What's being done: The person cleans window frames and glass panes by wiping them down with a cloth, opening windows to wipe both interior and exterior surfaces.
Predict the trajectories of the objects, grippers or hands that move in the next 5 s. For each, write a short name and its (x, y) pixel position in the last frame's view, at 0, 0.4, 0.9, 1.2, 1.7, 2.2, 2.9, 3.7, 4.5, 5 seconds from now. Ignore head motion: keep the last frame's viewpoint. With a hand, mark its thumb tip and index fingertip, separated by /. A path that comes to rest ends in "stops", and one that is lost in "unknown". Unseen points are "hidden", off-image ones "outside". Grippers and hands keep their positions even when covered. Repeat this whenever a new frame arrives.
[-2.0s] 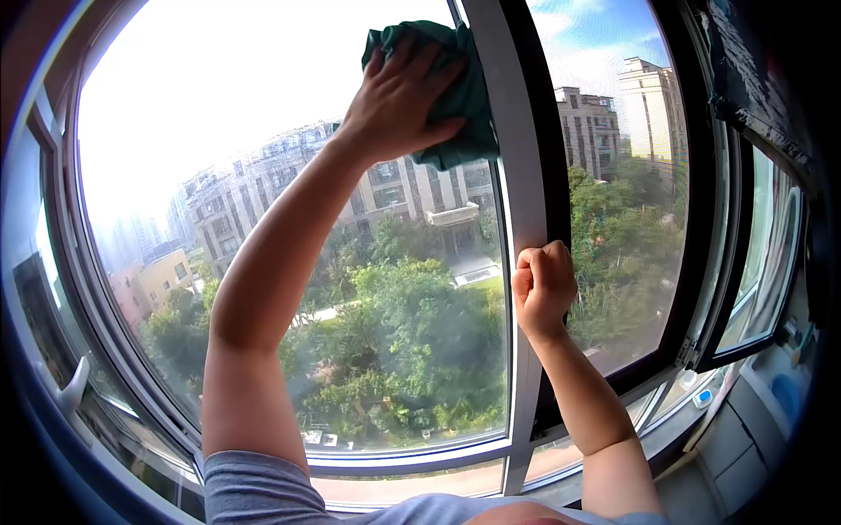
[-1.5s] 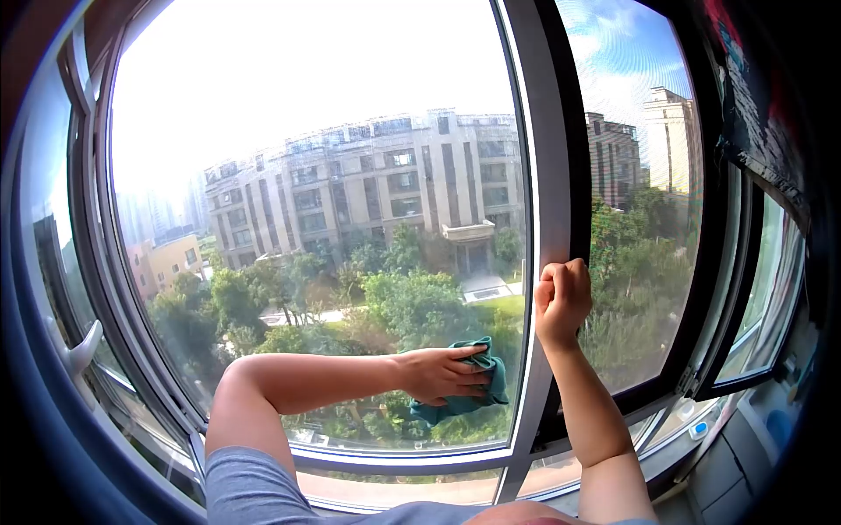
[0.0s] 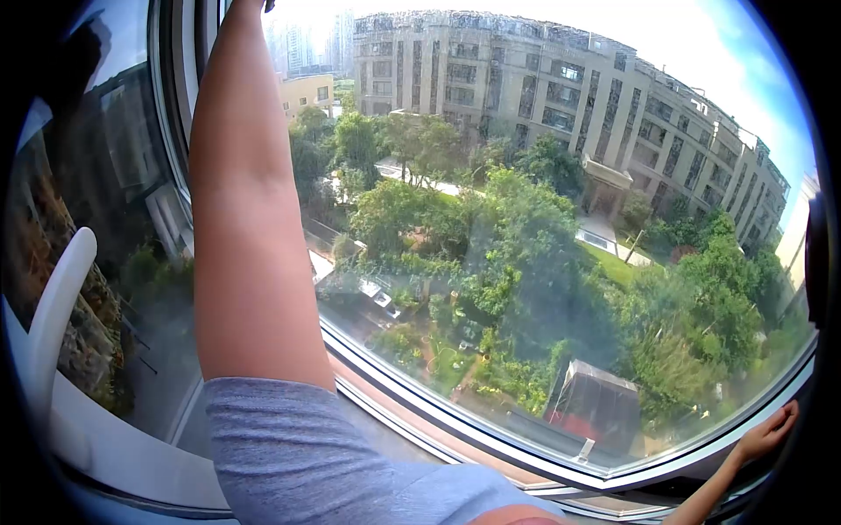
teal cleaning cloth: hidden (231, 36) (354, 22) (606, 94) (797, 349) hidden (246, 76) hidden (572, 85) hidden

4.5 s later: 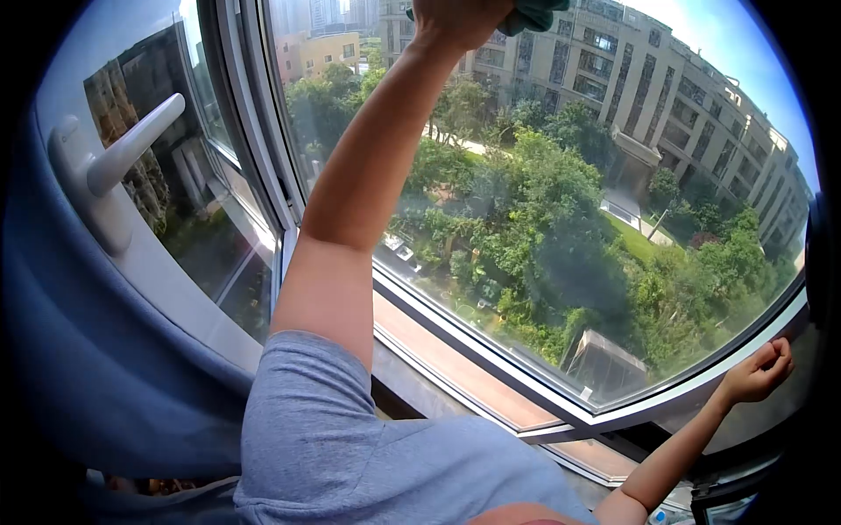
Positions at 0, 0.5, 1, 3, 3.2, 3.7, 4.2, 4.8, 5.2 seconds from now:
teal cleaning cloth: (519, 13) hidden hidden hidden (438, 290) (565, 91) (646, 213) (686, 334) (667, 66)

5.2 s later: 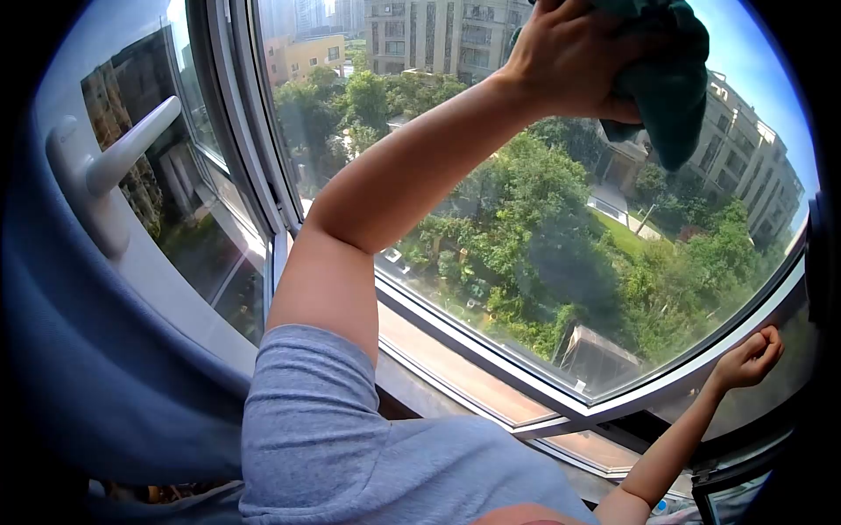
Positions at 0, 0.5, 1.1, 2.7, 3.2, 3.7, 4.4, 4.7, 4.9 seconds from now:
teal cleaning cloth: (650, 68) (386, 181) (310, 229) hidden (518, 466) (445, 490) (460, 495) (497, 487) (511, 481)
left hand: (648, 123)/(677, 55) (281, 80)/(283, 74) (317, 224)/(314, 225) unknown
right hand: (768, 337)/(766, 326) (782, 348)/(782, 336) (782, 341)/(779, 344) unknown

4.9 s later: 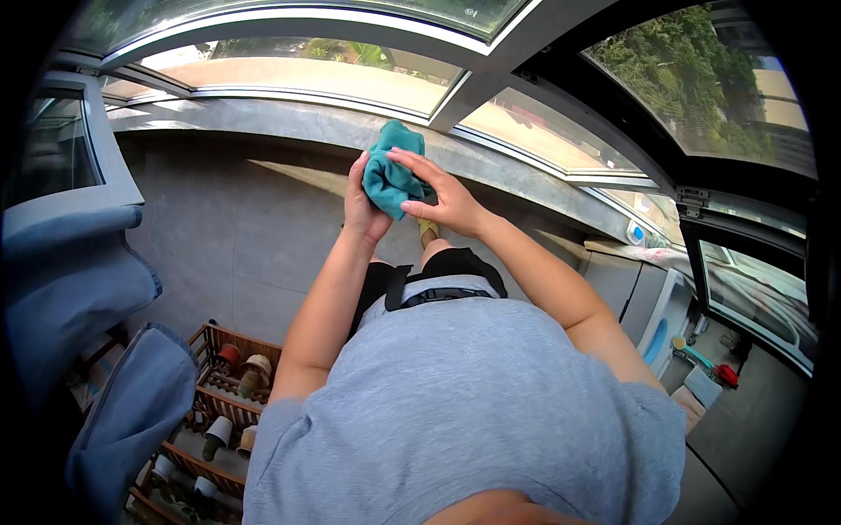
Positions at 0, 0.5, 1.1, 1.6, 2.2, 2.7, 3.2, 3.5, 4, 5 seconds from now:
teal cleaning cloth: (394, 171) (479, 69) (366, 27) (219, 27) (129, 54) (119, 65) (157, 44) (238, 27) (277, 24) (141, 63)
left hand: (367, 153)/(391, 143) (516, 83)/(474, 62) (411, 32)/(366, 20) (252, 21)/(216, 22) (137, 50)/(121, 56) (112, 62)/(102, 67) (172, 37)/(149, 38) (275, 20)/(232, 18) (317, 15)/(271, 14) (112, 61)/(109, 65)
right hand: (408, 199)/(401, 148) (542, 120)/(539, 102) (440, 59)/(420, 43) (277, 22)/(250, 18) (260, 31)/(247, 26) (257, 35)/(251, 27) (252, 37)/(244, 32) (315, 44)/(296, 37) (346, 28)/(326, 20) (287, 34)/(281, 27)

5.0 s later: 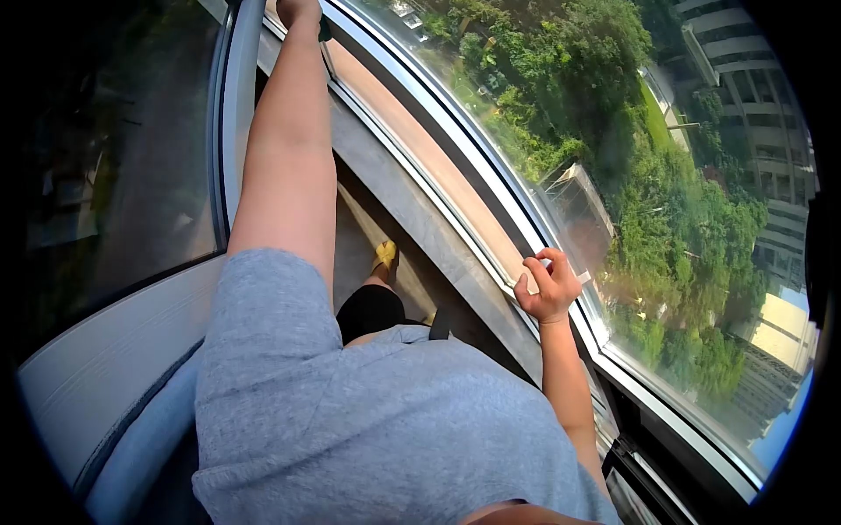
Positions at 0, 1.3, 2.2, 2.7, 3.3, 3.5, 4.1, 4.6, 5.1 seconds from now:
teal cleaning cloth: (323, 25) (572, 323) outside (398, 78) (528, 255) (565, 311) (538, 265) (371, 55) (316, 8)
left hand: outside (588, 341)/(593, 321) (323, 4)/outside (326, 15)/outside (551, 263)/(552, 241) (583, 324)/(591, 311) (559, 286)/(567, 269) (402, 74)/(375, 41) (335, 18)/(311, 4)
right hand: (526, 274)/(528, 266) (585, 369)/(583, 365) (492, 219)/(488, 217) (490, 223)/(496, 226) (554, 364)/(552, 366) (579, 383)/(576, 381) (575, 330)/(570, 328) (494, 219)/(488, 215) (491, 217)/(493, 219)

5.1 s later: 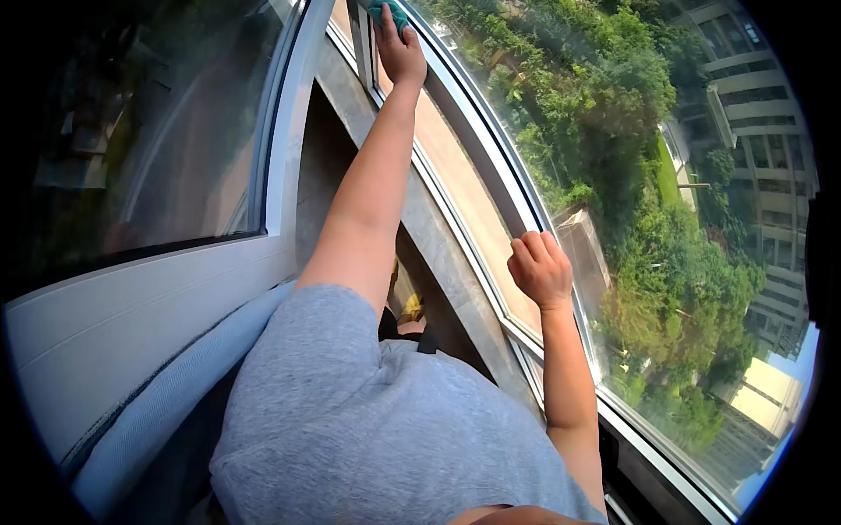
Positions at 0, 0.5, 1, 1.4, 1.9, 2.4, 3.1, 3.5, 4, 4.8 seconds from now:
teal cleaning cloth: (388, 16) (489, 175) (563, 344) (562, 330) (435, 85) (388, 38) (517, 229) (574, 369) (571, 358) (401, 29)
left hand: (404, 31)/(384, 11) (513, 196)/(495, 166) (580, 362)/(578, 343) (575, 347)/(584, 330) (460, 89)/(446, 51) (385, 0)/outside (542, 236)/(538, 207) (591, 381)/(594, 364) (583, 370)/(595, 358) (424, 38)/(410, 8)
right hand: (519, 250)/(522, 253) (519, 269)/(521, 269) (571, 389)/(571, 388) (583, 374)/(579, 372) (530, 290)/(530, 288) (529, 289)/(532, 289) (524, 371)/(525, 372) (578, 429)/(576, 426) (585, 418)/(582, 414) (537, 302)/(538, 302)

